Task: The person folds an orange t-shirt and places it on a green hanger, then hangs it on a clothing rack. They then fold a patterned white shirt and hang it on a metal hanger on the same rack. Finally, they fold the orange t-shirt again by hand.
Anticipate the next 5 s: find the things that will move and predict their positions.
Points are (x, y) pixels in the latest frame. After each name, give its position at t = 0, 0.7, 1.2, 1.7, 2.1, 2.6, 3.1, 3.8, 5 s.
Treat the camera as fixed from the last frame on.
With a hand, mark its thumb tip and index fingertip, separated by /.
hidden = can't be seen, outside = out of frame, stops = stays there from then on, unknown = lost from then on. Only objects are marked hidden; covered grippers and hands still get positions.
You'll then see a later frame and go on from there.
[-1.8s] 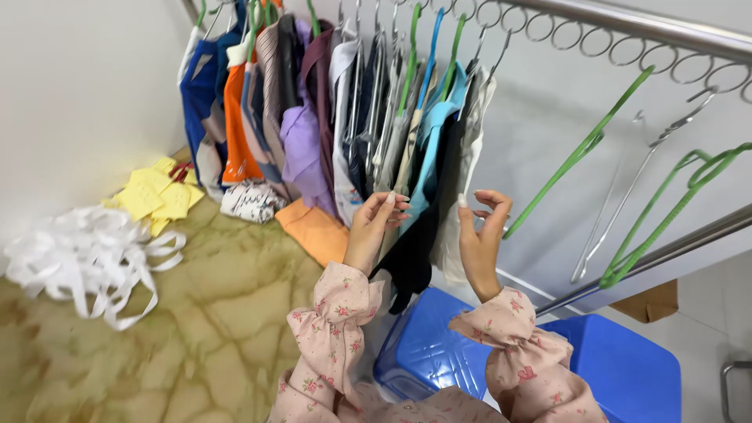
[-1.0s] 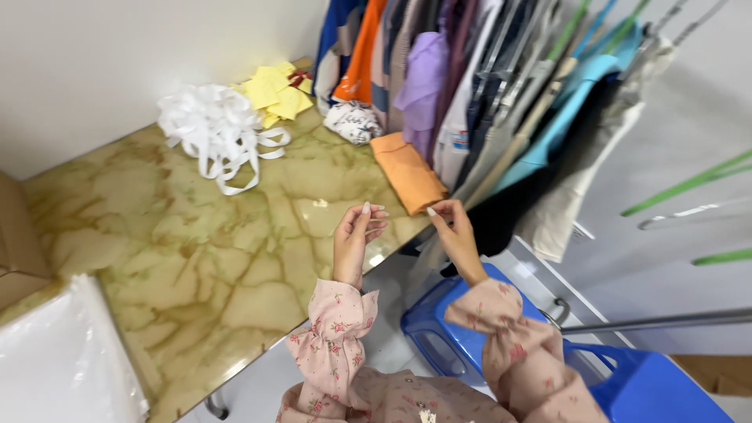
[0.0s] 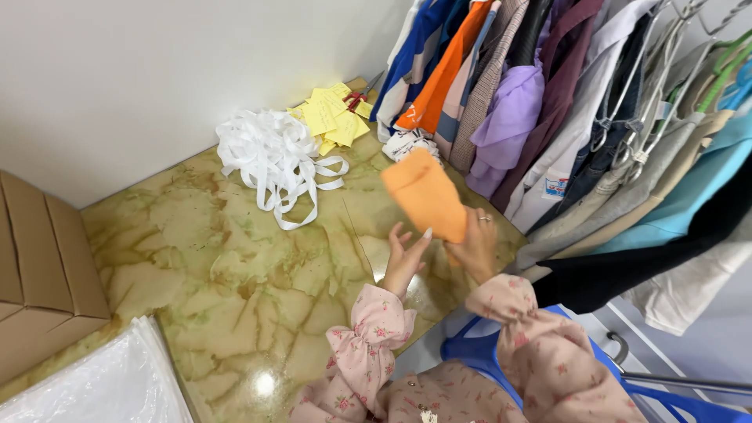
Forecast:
orange t-shirt: (425, 196) (465, 276) (548, 352) (596, 357) (580, 365) (585, 370) (598, 384) (587, 371) (557, 348)
left hand: (432, 232)/(399, 224) (495, 298)/(460, 258) (629, 388)/(553, 328) (581, 336)/(567, 323) (494, 325)/(460, 295) (561, 360)/(545, 333) (656, 406)/(564, 332) (577, 349)/(558, 319) (558, 336)/(515, 300)
right hand: (446, 243)/(462, 208) (467, 322)/(479, 278) (548, 367)/(562, 316) (599, 370)/(600, 349) (625, 357)/(593, 336) (643, 357)/(626, 347) (638, 363)/(606, 347) (637, 368)/(590, 348) (606, 405)/(594, 320)

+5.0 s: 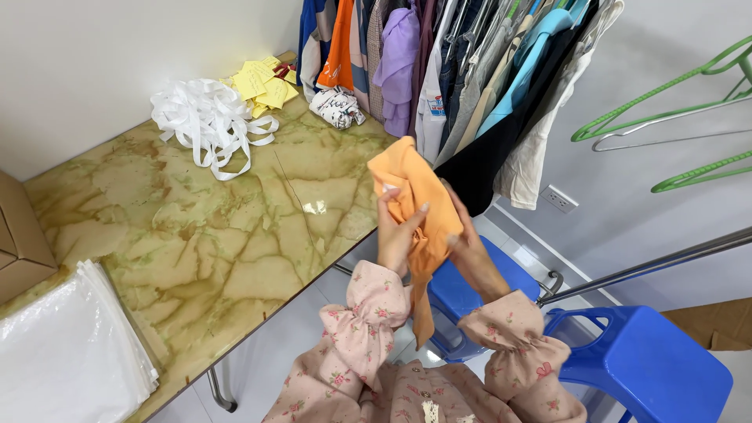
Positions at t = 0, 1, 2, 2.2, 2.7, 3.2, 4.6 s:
orange t-shirt: (421, 211) (400, 245) (461, 244) (468, 252) (426, 274) (424, 274) (457, 241)
left hand: (424, 205)/(398, 189) (394, 209)/(385, 187) (436, 257)/(419, 219) (399, 239)/(400, 230) (425, 217)/(426, 206) (427, 231)/(429, 212) (404, 144)/(389, 141)
right hand: (444, 234)/(447, 186) (429, 213)/(434, 182) (481, 197)/(476, 197) (514, 196)/(507, 198) (432, 240)/(435, 212) (423, 235)/(443, 230) (590, 179)/(596, 187)

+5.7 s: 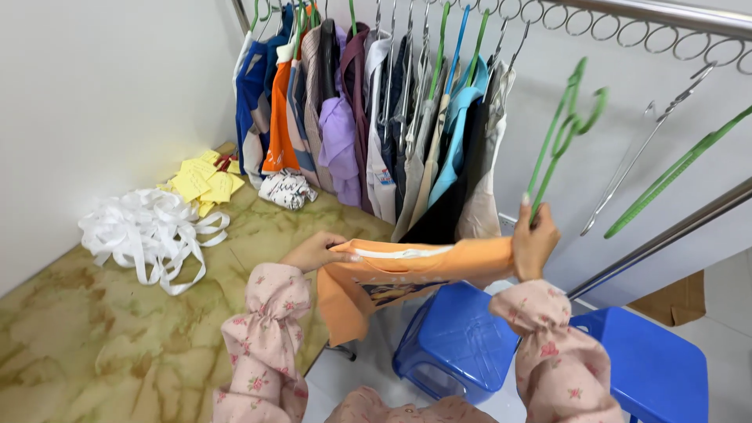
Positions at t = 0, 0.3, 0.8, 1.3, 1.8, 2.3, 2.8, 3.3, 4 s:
orange t-shirt: (405, 273) (408, 312) (374, 368) (383, 347) (379, 342) (406, 352) (424, 361) (425, 359) (437, 348)
green plastic hanger: (562, 132) (529, 172) (489, 228) (380, 282) (397, 297) (403, 273) (435, 293) (459, 290) (466, 292)
left hand: (352, 261)/(349, 256) (346, 261)/(343, 265) (405, 308)/(399, 312) (316, 261)/(319, 260) (345, 304)/(347, 297) (338, 317)/(337, 309) (352, 324)/(350, 319) (345, 314)/(346, 303) (332, 310)/(327, 307)
right hand: (529, 203)/(529, 222) (506, 246)/(511, 246) (508, 258)/(485, 278) (414, 291)/(415, 318) (450, 263)/(463, 280) (469, 242)/(481, 258) (468, 257)/(477, 274) (484, 255)/(491, 272) (478, 261)/(483, 275)

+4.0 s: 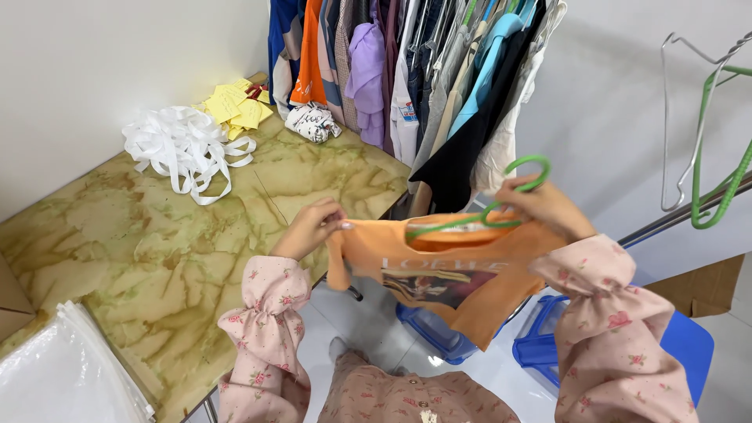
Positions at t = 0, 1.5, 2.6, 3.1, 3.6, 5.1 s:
orange t-shirt: (441, 270) (430, 262) (565, 315) (549, 183) (539, 148) (525, 129)
green plastic hanger: (476, 219) (436, 189) (559, 210) (606, 74) (597, 33) (563, 24)
left hand: (347, 226)/(343, 223) (373, 201)/(369, 199) (470, 185)/(470, 183) (473, 139)/(476, 144) (429, 112)/(435, 120) (307, 131)/(319, 131)
right hand: (493, 194)/(496, 208) (525, 246)/(511, 220) (613, 252)/(603, 242) (571, 149)/(602, 115) (566, 90)/(591, 64) (413, 124)/(414, 116)

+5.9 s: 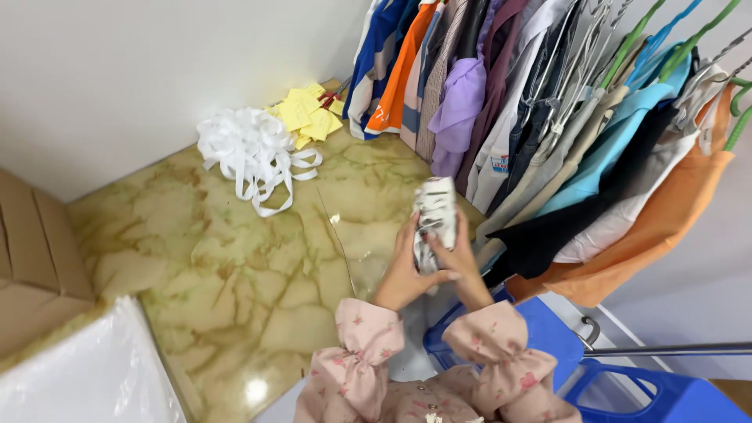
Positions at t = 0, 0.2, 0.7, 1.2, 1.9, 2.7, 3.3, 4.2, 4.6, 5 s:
patterned white shirt: (435, 223) (444, 264) (464, 295) (483, 302) (485, 310) (491, 347) (490, 313) (502, 348) (543, 340) (587, 363)
left hand: (454, 275)/(415, 209) (417, 266)/(412, 246) (409, 282)/(406, 272) (476, 294)/(440, 278) (480, 299)/(461, 280) (466, 308)/(442, 267) (481, 292)/(484, 295) (475, 280)/(451, 264) (500, 278)/(501, 269) (517, 232)/(508, 238)
right hand: (430, 230)/(452, 201) (460, 259)/(465, 235) (481, 271)/(464, 268) (524, 284)/(491, 271) (492, 288)/(475, 277) (505, 284)/(488, 274) (484, 281)/(490, 272) (510, 283)/(519, 259) (582, 293)/(584, 279) (709, 298)/(718, 292)

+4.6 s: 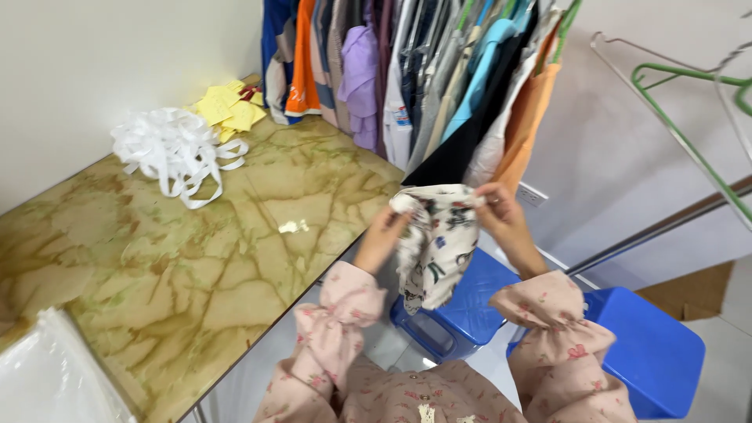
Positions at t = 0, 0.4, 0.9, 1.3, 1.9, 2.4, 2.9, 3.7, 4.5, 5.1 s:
patterned white shirt: (435, 241) (470, 256) (530, 227) (538, 215) (524, 217) (484, 237) (413, 235) (406, 281) (409, 256) (422, 235)
metal wire hanger: (676, 94) (676, 94) (676, 94) (690, 72) (712, 70) (630, 121) (532, 200) (513, 169) (460, 175) (484, 201)
left hand: (410, 211)/(412, 205) (416, 167)/(411, 175) (501, 142)/(498, 144) (512, 148)/(511, 156) (497, 143)/(494, 155) (443, 160)/(445, 168) (433, 187)/(430, 195) (426, 234)/(427, 235) (424, 201)/(426, 199) (365, 182)/(370, 185)
right hand: (472, 205)/(472, 193) (571, 190)/(578, 184) (704, 167)/outside (662, 148)/(679, 152) (671, 146)/(666, 169) (601, 206)/(600, 227) (576, 204)/(557, 225) (531, 171)/(521, 200) (476, 190)/(473, 219) (514, 182)/(516, 188)

